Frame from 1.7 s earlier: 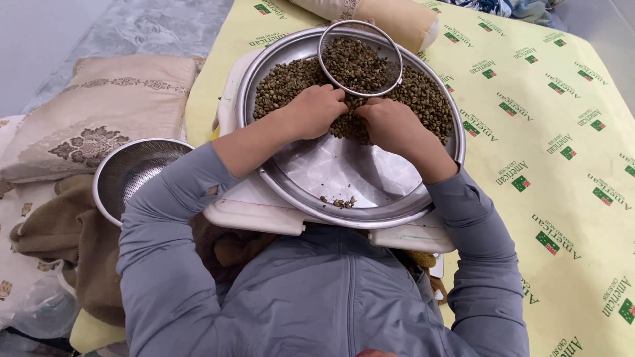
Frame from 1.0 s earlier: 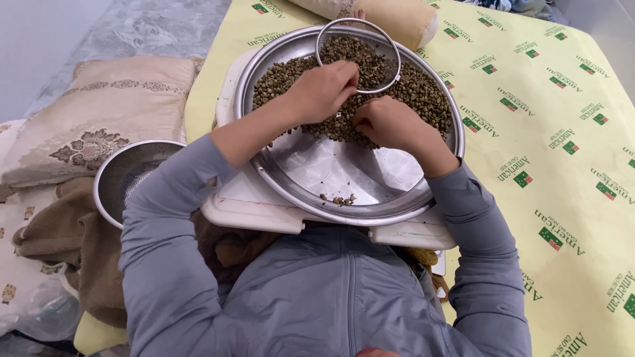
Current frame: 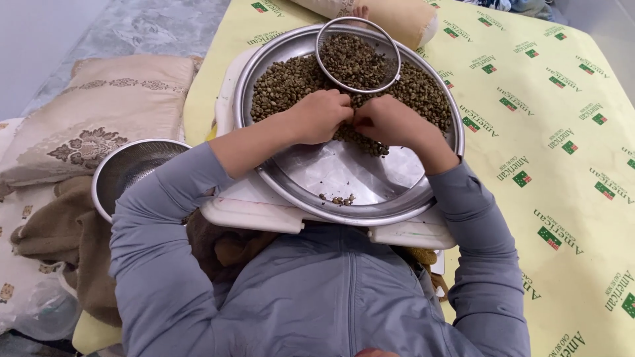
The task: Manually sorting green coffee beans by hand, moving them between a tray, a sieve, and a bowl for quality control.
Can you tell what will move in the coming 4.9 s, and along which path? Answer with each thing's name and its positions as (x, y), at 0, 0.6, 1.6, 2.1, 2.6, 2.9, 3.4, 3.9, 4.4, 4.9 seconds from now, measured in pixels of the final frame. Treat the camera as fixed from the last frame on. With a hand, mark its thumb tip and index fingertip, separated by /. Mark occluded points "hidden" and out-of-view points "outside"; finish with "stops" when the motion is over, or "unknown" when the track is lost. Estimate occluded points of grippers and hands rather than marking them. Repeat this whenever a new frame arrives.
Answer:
green coffee bean: hidden hidden hidden (365, 125) (376, 101) (375, 56) hidden hidden hidden hidden
green coffee bean: hidden hidden hidden hidden (362, 125) (366, 107) (367, 59) hidden hidden hidden
green coffee bean: hidden hidden hidden hidden hidden hidden hidden (362, 126) (381, 78) hidden
left hand: (339, 119)/(340, 122) (345, 128)/(357, 131) (359, 121)/(357, 118) (356, 112)/(361, 124) (356, 122)/(352, 126) (359, 108)/(358, 109) (364, 60)/(363, 60) (353, 78)/(362, 77) (357, 85)/(365, 81) (363, 128)/(357, 125)
right hand: (361, 131)/(359, 130) (392, 125)/(390, 124) (380, 128)/(375, 128) (371, 130)/(374, 127) (379, 100)/(378, 105) (381, 59)/(375, 53) (381, 125)/(376, 124) (373, 127)/(380, 131) (388, 82)/(381, 79) (389, 108)/(388, 110)

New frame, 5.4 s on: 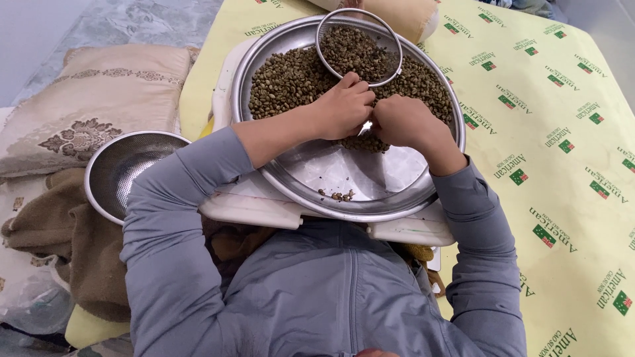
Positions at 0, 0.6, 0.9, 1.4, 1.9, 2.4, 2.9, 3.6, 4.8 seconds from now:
green coffee bean: (373, 121) (376, 94) (374, 85) (368, 76) hidden hidden hidden hidden hidden
green coffee bean: hidden hidden hidden hidden (371, 141) (380, 74) hidden hidden hidden
green coffee bean: hidden hidden hidden hidden hidden hidden (368, 133) (380, 81) hidden
left hand: (363, 117)/(355, 113) (365, 98)/(372, 87) (372, 82)/(367, 80) (360, 72)/(363, 77) (361, 118)/(357, 119) (366, 128)/(360, 128) (357, 122)/(353, 118) (354, 135)/(359, 139) (352, 121)/(351, 122)
right hand: (381, 124)/(394, 132) (384, 102)/(382, 101) (378, 87)/(376, 93) (390, 131)/(383, 132) (376, 137)/(389, 138) (384, 77)/(384, 62) (376, 135)/(380, 140) (387, 84)/(383, 82) (378, 137)/(381, 133)

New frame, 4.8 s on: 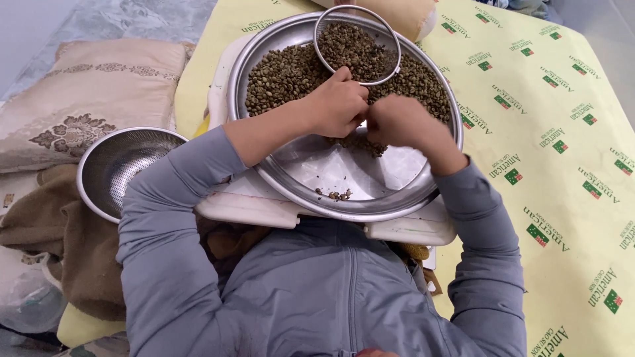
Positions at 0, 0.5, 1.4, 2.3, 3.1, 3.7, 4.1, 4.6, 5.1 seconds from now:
green coffee bean: hidden hidden (381, 132) (380, 63) hidden hidden hidden hidden hidden
green coffee bean: hidden hidden (376, 128) (347, 59) hidden hidden hidden hidden hidden
green coffee bean: hidden hidden hidden hidden hidden (380, 130) (403, 101) (385, 78) hidden
green coffee bean: hidden hidden hidden hidden hidden hidden (378, 133) (381, 113) (370, 75)
left hand: (353, 119)/(352, 120) (364, 130)/(365, 130) (376, 134)/(367, 130) (348, 58)/(341, 54) (374, 132)/(371, 128) (372, 131)/(365, 128) (381, 135)/(372, 133) (379, 117)/(372, 117) (369, 73)/(366, 74)
right hand: (378, 136)/(381, 132) (397, 94)/(394, 94) (387, 131)/(400, 137) (386, 67)/(381, 60) (393, 140)/(386, 134) (383, 137)/(388, 132) (400, 105)/(409, 98) (392, 83)/(386, 77) (408, 143)/(393, 136)

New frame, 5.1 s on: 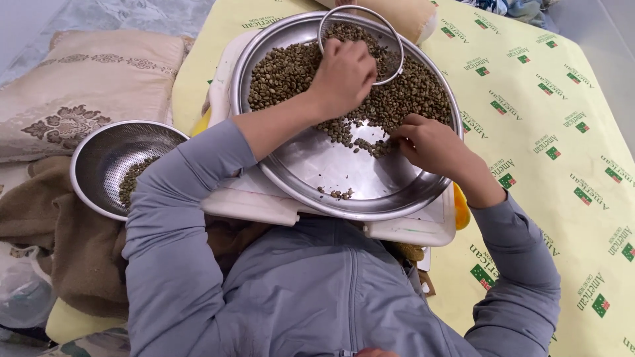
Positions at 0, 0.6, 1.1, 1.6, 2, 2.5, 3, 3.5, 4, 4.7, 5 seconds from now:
green coffee bean: hidden hidden hidden hidden (384, 143) (394, 62) hidden hidden hidden hidden hidden
green coffee bean: hidden hidden hidden hidden hidden hidden hidden (383, 134) (373, 71) hidden hidden
green coffee bean: hidden hidden hidden hidden hidden hidden hidden (389, 141) (395, 64) hidden hidden
left hand: (372, 74)/(369, 74) (373, 137)/(372, 136) (370, 142)/(370, 147) (376, 138)/(374, 137) (376, 141)/(369, 137) (364, 132)/(359, 129) (376, 137)/(375, 134) (380, 135)/(374, 130) (372, 63)/(365, 65) (371, 140)/(371, 136) (377, 145)/(374, 142)
right hand: (408, 144)/(394, 137) (395, 144)/(388, 137) (402, 149)/(395, 144) (390, 144)/(386, 139) (384, 145)/(393, 138) (397, 61)/(396, 58) (397, 140)/(398, 138) (389, 142)/(392, 138) (399, 69)/(400, 70) (397, 143)/(395, 139) (397, 148)/(394, 143)

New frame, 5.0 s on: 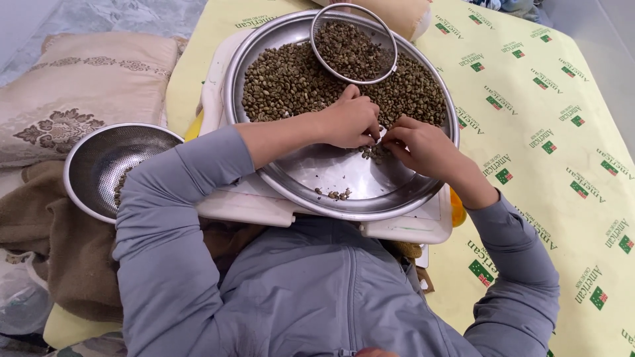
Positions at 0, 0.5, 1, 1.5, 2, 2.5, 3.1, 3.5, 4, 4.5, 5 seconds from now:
left hand: (373, 143)/(369, 140) (368, 139)/(370, 144) (363, 142)/(361, 149) (361, 145)/(361, 153) (356, 147)/(359, 156) (351, 147)/(357, 157) (355, 142)/(367, 150) (354, 141)/(368, 150) (357, 140)/(368, 149) (352, 139)/(366, 148) (346, 123)/(354, 134)
right hand: (392, 146)/(389, 141) (395, 155)/(388, 151) (406, 160)/(393, 157) (396, 165)/(386, 159) (392, 168)/(383, 159) (393, 169)/(379, 157) (400, 158)/(384, 154) (402, 159)/(385, 151) (415, 158)/(395, 157) (417, 158)/(396, 154) (401, 157)/(387, 159)

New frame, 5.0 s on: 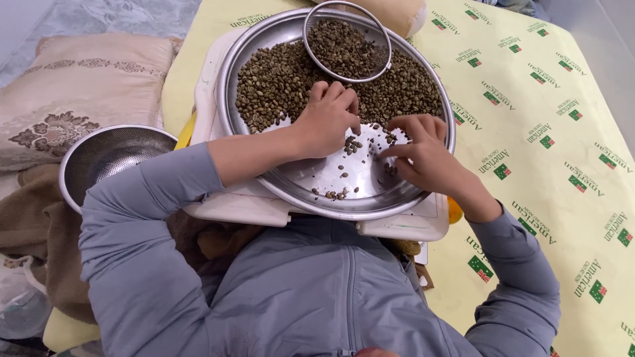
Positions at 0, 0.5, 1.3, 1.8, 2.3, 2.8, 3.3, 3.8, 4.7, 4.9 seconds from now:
left hand: (342, 122)/(350, 133) (341, 131)/(345, 146) (338, 120)/(340, 137) (339, 127)/(343, 141) (338, 128)/(352, 138) (339, 133)/(342, 146) (345, 122)/(340, 137) (340, 120)/(354, 130) (346, 146)/(354, 161) (348, 145)/(360, 161)
right hand: (398, 155)/(384, 158) (384, 149)/(367, 150) (377, 148)/(354, 144) (380, 145)/(361, 146) (377, 143)/(356, 143) (383, 139)/(361, 140) (385, 143)/(363, 142) (390, 149)/(366, 144) (402, 160)/(376, 157) (404, 162)/(379, 160)

